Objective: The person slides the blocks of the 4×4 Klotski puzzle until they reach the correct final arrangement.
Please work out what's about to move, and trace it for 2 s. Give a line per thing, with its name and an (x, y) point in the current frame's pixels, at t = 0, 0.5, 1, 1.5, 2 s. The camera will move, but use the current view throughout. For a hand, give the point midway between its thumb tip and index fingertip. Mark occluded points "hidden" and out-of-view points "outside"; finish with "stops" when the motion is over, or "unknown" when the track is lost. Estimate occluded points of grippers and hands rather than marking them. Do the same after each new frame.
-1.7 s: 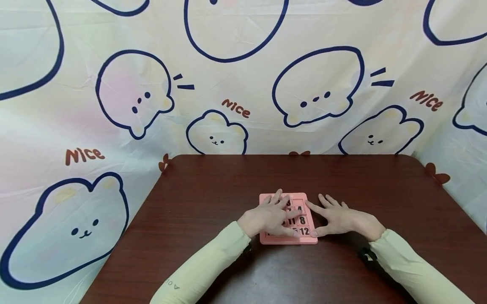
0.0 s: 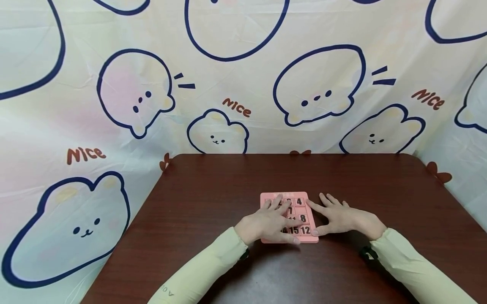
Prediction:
left hand: (297, 232) (294, 221) (300, 239) (300, 247) unknown

